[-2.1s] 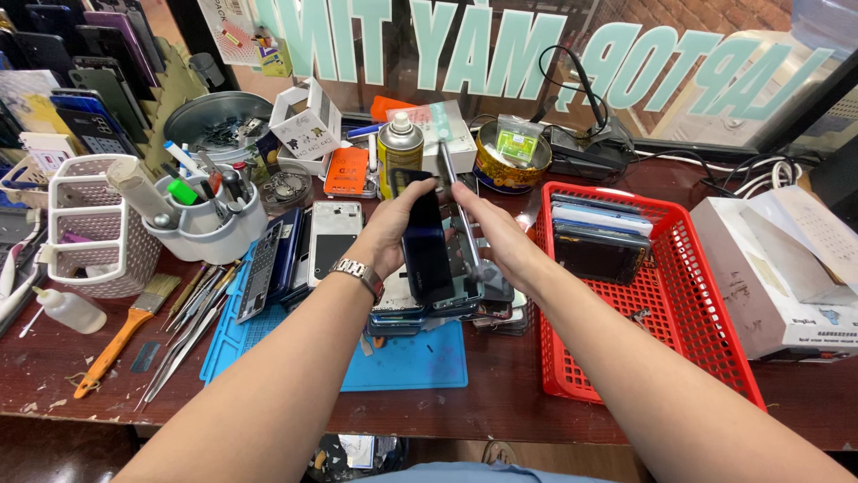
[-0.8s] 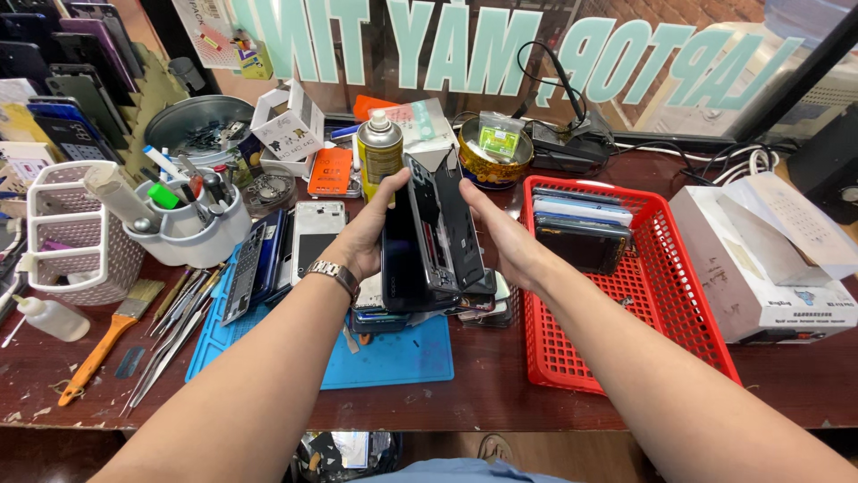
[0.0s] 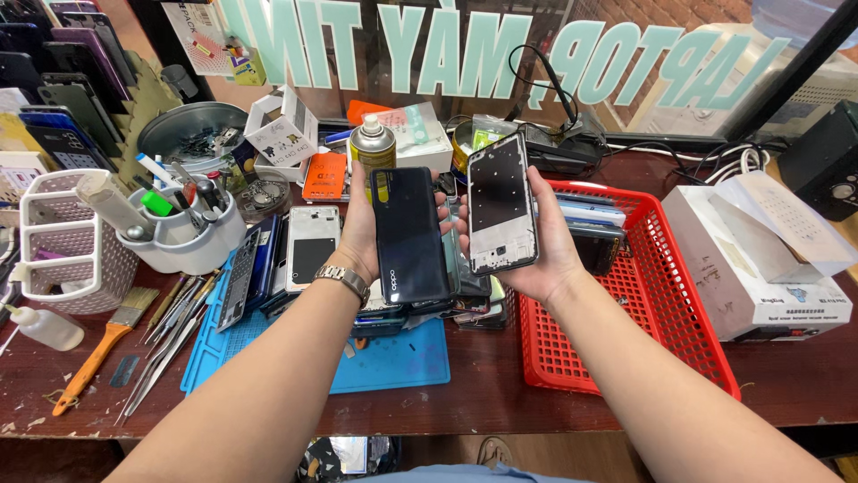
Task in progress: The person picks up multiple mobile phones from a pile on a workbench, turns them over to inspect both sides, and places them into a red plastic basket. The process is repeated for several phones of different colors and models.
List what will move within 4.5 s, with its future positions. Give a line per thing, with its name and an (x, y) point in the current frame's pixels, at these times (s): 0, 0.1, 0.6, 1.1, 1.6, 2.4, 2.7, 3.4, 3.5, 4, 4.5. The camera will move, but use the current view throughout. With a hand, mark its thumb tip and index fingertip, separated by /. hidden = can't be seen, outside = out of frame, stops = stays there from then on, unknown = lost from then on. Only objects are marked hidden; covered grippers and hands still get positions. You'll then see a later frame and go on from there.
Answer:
dark blue OPPO phone back: (409, 235) (410, 234) (432, 232) (445, 231) (609, 260) (601, 259) (573, 259) stops
pale blue phone housing: (500, 203) (504, 202) (477, 217) hidden hidden hidden hidden hidden hidden hidden hidden
silver phone housing with black patches: (312, 246) (312, 246) (312, 246) (312, 246) (312, 246) (312, 246) (312, 246) (317, 229) (313, 232) (306, 187) (353, 229)
left hand: (350, 154)/(435, 173) (350, 152)/(435, 172) (416, 176)/(427, 181) (425, 182)/(415, 176) (564, 243)/(559, 223) (577, 265)/(583, 232) (581, 235)/(578, 221) (337, 248)/(313, 231) (338, 260)/(303, 240) (291, 205)/(310, 217) (282, 202)/(342, 219)
right hand: (537, 166)/(474, 192) (542, 164)/(474, 194) (492, 213)/(495, 197) (476, 254)/(469, 239) (645, 273)/(646, 261) (628, 264)/(657, 229) (605, 228)/(623, 195) (404, 228)/(396, 229) (391, 233)/(382, 234) (356, 226)/(353, 213) (406, 199)/(397, 187)

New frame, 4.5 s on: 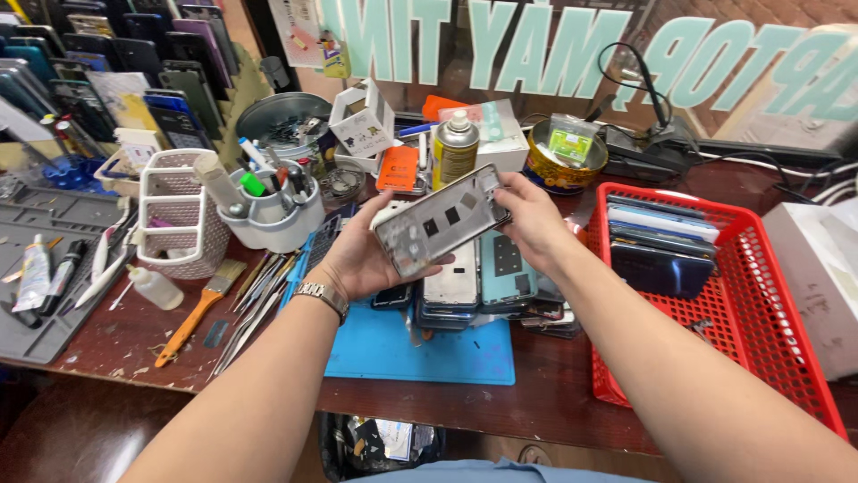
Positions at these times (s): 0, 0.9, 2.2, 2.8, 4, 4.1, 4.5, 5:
silver phone housing with black patches: (441, 220) (616, 221) (683, 282) (672, 285) stops
iridescent pearl phone housing: (392, 239) (392, 239) (392, 239) (392, 239) (422, 218) (438, 219) (510, 217) (681, 271)
left hand: (388, 190)/(437, 210) (554, 209)/(568, 217) (662, 255)/(653, 239) (464, 211)/(451, 190) (367, 222)/(385, 218) (387, 223)/(403, 220) (462, 217)/(467, 207) (653, 258)/(649, 232)
right hand: (496, 195)/(486, 181) (677, 226)/(671, 213) (731, 274)/(771, 257) (516, 222)/(503, 220) (474, 199)/(467, 190) (492, 204)/(484, 192) (578, 215)/(570, 200) (741, 282)/(749, 275)

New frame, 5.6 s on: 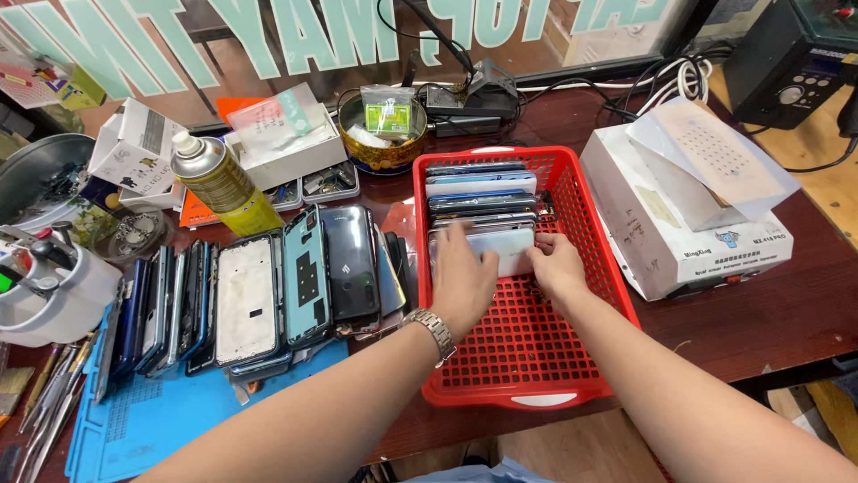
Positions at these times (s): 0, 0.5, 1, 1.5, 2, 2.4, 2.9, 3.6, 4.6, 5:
iridescent pearl phone housing: (491, 251) (488, 240) (489, 231) (492, 234) (470, 236) (470, 236) (470, 236) (470, 236) (470, 236) hidden
white phone housing: (248, 298) (248, 298) (248, 298) (248, 298) (248, 298) (253, 291) (266, 287) (283, 248) (492, 209) (515, 215)
left hand: (478, 250)/(457, 225) (465, 230)/(471, 238) (468, 208)/(464, 238) (469, 222)/(476, 241) (338, 194)/(352, 194) (197, 275)/(195, 269) (216, 293)/(214, 286) (200, 234)/(215, 229) (428, 201)/(436, 189) (455, 208)/(466, 200)
right hand: (528, 248)/(538, 237) (522, 230)/(531, 197) (520, 234)/(537, 192) (513, 231)/(539, 193) (396, 189)/(410, 158) (255, 249)/(256, 248) (211, 285)/(247, 259) (253, 236)/(243, 250) (550, 225)/(541, 217) (581, 220)/(572, 210)

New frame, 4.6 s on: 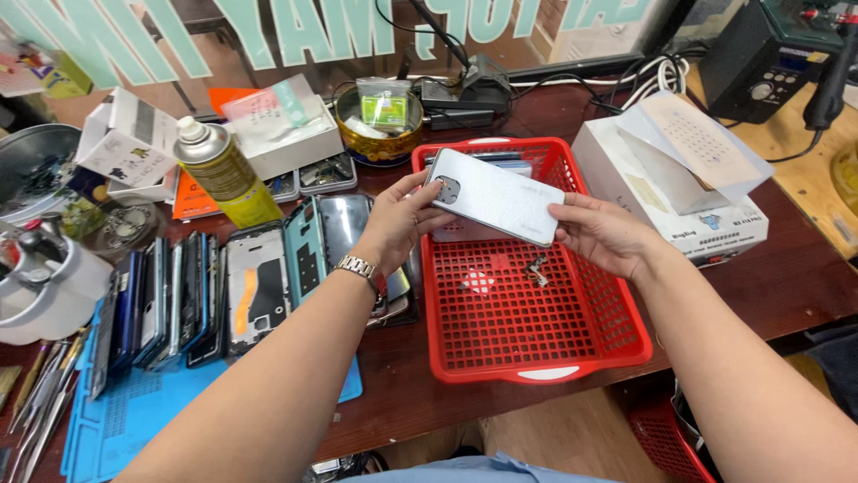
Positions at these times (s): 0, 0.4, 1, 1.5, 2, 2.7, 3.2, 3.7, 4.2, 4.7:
white phone housing: (493, 196) (515, 202) (495, 224) (499, 228) (492, 218) stops
teal phone back cover: (307, 250) (307, 250) (307, 250) (307, 250) (291, 257) (268, 267) (241, 253) (238, 249) (238, 265) (242, 262)
black phone housing with vertical camera strip: hidden hidden hidden hidden hidden hidden (268, 254) (260, 250) (206, 280) (216, 279)
left hand: (435, 184)/(441, 174) (460, 192)/(470, 184) (484, 227)/(433, 193) (489, 229)/(469, 195) (329, 223)/(302, 211) (255, 270)/(263, 254) (205, 275)/(220, 254) (199, 269)/(212, 253) (219, 236)/(271, 245) (202, 226)/(254, 248)
right hand: (553, 207)/(543, 201) (582, 202)/(573, 193) (536, 218)/(549, 203) (523, 227)/(538, 210) (377, 220)/(364, 216) (261, 287)/(287, 264) (299, 261)/(292, 241) (297, 258)/(293, 230) (223, 287)/(244, 251) (238, 303)/(255, 254)

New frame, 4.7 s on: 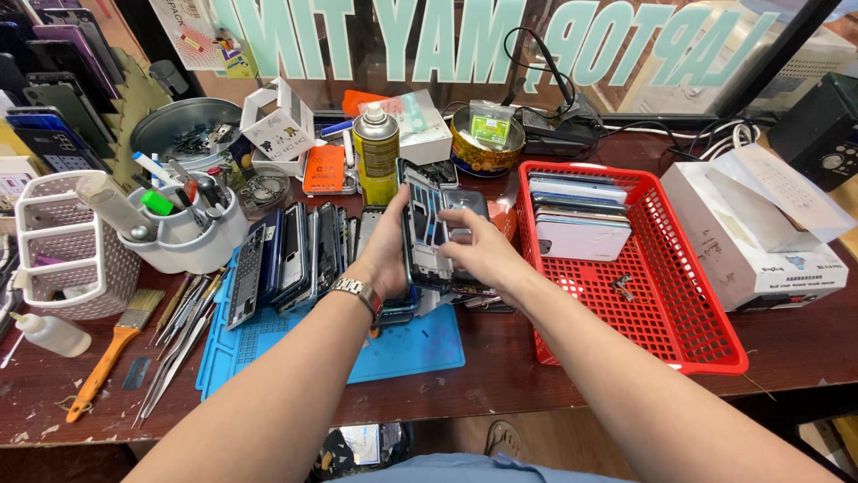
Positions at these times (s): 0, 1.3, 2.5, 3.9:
teal phone back cover: (412, 225) (621, 244) hidden hidden
black phone housing with vertical camera strip: (428, 225) (625, 245) (620, 247) hidden
glossy dark rainbow-sheen phone back: (465, 208) (465, 208) (465, 208) (560, 222)
left hand: (408, 186)/(443, 211) (599, 237)/(597, 230) (473, 214)/(465, 209) (527, 234)/(536, 224)
right hand: (435, 250)/(438, 217) (639, 256)/(630, 237) (531, 224)/(521, 215) (620, 204)/(616, 188)

